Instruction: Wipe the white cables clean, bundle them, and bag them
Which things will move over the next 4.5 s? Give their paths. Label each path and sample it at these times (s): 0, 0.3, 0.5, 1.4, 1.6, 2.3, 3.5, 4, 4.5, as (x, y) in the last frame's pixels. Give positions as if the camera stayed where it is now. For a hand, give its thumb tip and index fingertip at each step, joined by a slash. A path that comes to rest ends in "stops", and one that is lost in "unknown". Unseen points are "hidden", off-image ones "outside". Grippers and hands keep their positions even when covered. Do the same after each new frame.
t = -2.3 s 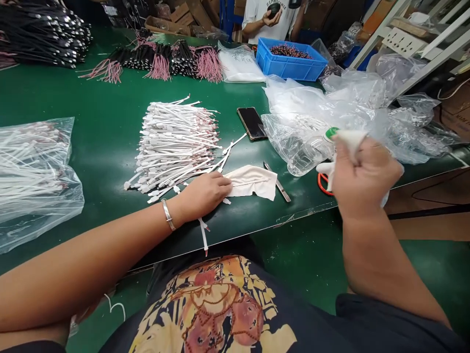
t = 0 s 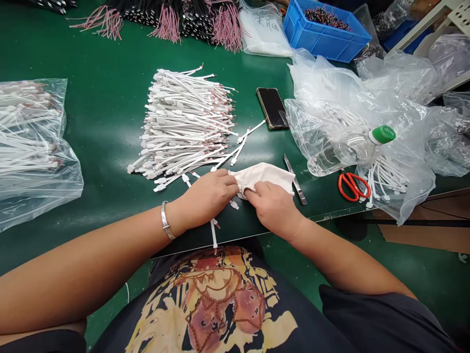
white wiping cloth: (248, 188) (259, 190) (249, 187) (266, 191) (271, 197) (262, 190) (275, 212) (279, 219) (278, 221)
short white cable: (251, 182) (252, 183) (252, 183) (257, 181) (257, 178) (254, 182) (246, 178) (140, 206) outside
left hand: (236, 193)/(239, 196) (237, 193)/(238, 196) (239, 194)/(239, 197) (242, 175)/(239, 176) (240, 174)/(239, 175) (240, 189)/(238, 189) (225, 186)/(223, 192) (145, 235)/(152, 224) outside
right hand: (254, 195)/(248, 193) (260, 191)/(253, 193) (255, 193)/(248, 194) (269, 195)/(260, 191) (274, 194)/(264, 189) (265, 195)/(258, 191) (280, 214)/(269, 210) (278, 220)/(273, 212) (277, 220)/(270, 217)

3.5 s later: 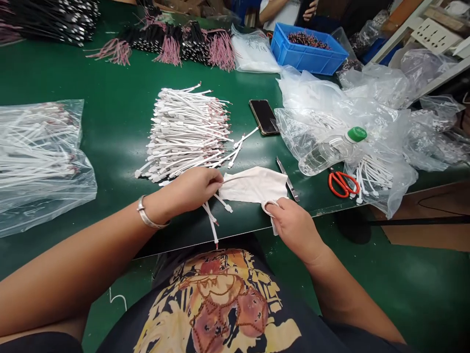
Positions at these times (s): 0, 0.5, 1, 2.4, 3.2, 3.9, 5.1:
white wiping cloth: (270, 210) (274, 216) (273, 218) (271, 213) (281, 207) (250, 185) (254, 194)
short white cable: (241, 177) (149, 200) outside (3, 216) (3, 216) hidden hidden
short white cable: (209, 213) (209, 213) (209, 213) (209, 213) (233, 186) (250, 187) (252, 186)
left hand: (222, 186)/(221, 191) (153, 227)/(158, 220) (12, 261)/(19, 263) (180, 189)/(186, 190) (221, 195)/(221, 191) (240, 189)/(240, 192) (239, 184)/(236, 187)
right hand: (275, 211)/(265, 208) (274, 217)/(269, 211) (273, 217)/(266, 215) (276, 213)/(265, 209) (282, 203)/(274, 200) (256, 194)/(246, 191) (258, 199)/(248, 196)

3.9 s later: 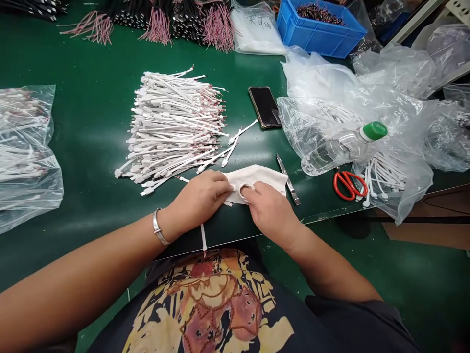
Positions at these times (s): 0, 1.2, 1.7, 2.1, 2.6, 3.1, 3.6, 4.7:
white wiping cloth: (246, 187) (250, 197) (252, 192) (244, 184) (245, 185) (243, 184) (249, 198) (250, 197)
short white cable: (246, 188) (249, 186) (251, 183) (249, 182) (248, 183) (248, 182) (249, 184) outside
left hand: (233, 193)/(234, 195) (233, 186)/(231, 189) (233, 182)/(234, 182) (234, 185)/(232, 186) (234, 184)/(231, 186) (233, 184)/(230, 186) (232, 188)/(233, 189) outside

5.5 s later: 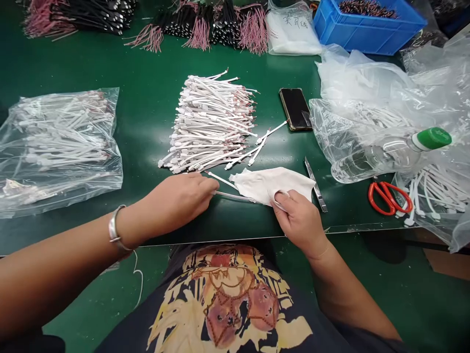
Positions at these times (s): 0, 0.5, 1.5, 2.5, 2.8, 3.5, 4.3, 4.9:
white wiping cloth: (279, 198) (311, 199) (269, 193) (272, 199) (277, 198) (271, 183) (282, 197) (282, 198)
short white cable: (236, 197) (265, 181) (274, 194) (271, 193) (275, 190) (276, 184) (273, 189) (273, 189)
left hand: (212, 197)/(212, 197) (239, 200)/(239, 194) (261, 190)/(257, 195) (260, 191)/(255, 195) (261, 187)/(258, 191) (260, 184)/(258, 185) (240, 171)/(243, 173) (242, 219)/(244, 220)
right hand: (275, 203)/(272, 200) (299, 198)/(306, 186) (274, 203)/(268, 200) (278, 206)/(269, 201) (281, 206)/(268, 199) (275, 196)/(267, 186) (283, 206)/(274, 198) (282, 206)/(275, 197)

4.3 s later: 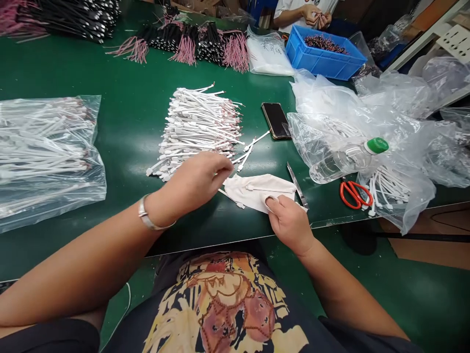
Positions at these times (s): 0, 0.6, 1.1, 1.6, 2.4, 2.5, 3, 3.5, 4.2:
white wiping cloth: (269, 199) (270, 200) (276, 201) (270, 221) (289, 214) (294, 211) (360, 178) (345, 168) (311, 128)
clear bottle with green cap: (346, 161) (346, 161) (346, 161) (346, 161) (346, 161) (346, 161) (339, 161) (347, 137) (284, 136)
short white cable: (229, 196) (229, 196) (215, 192) (234, 216) (251, 214) (257, 212) (256, 200) (255, 202) (254, 206)
left hand: (232, 176)/(234, 178) (235, 223)/(237, 223) (202, 222)/(214, 217) (203, 228)/(198, 220) (227, 219)/(228, 217) (235, 215)/(236, 215) (239, 206)/(236, 205) (236, 206)/(234, 207) (234, 208)/(235, 210)
right hand: (271, 207)/(263, 200) (270, 207)/(264, 200) (274, 207)/(267, 199) (255, 224)/(258, 207) (277, 215)/(275, 202) (289, 208)/(286, 195) (360, 146)/(378, 132) (387, 128)/(364, 132) (288, 152)/(284, 138)

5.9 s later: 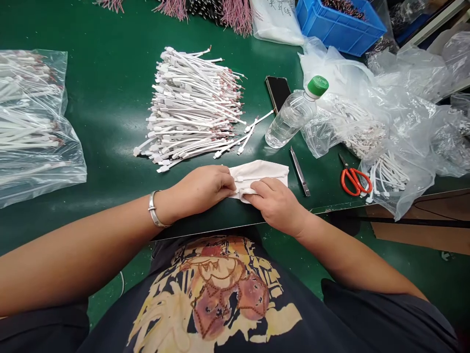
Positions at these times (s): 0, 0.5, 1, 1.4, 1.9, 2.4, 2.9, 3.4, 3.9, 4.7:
white wiping cloth: (248, 192) (249, 191) (249, 196) (243, 188) (287, 204) (256, 194) (249, 188) (246, 186) (287, 192) (250, 191)
right hand: (250, 201)/(246, 199) (251, 199)/(244, 198) (251, 200)/(246, 201) (247, 200)/(238, 194) (278, 199)/(279, 196) (263, 202)/(250, 198) (256, 198)/(247, 195) (251, 197)/(245, 194) (280, 193)/(279, 181) (253, 198)/(245, 194)

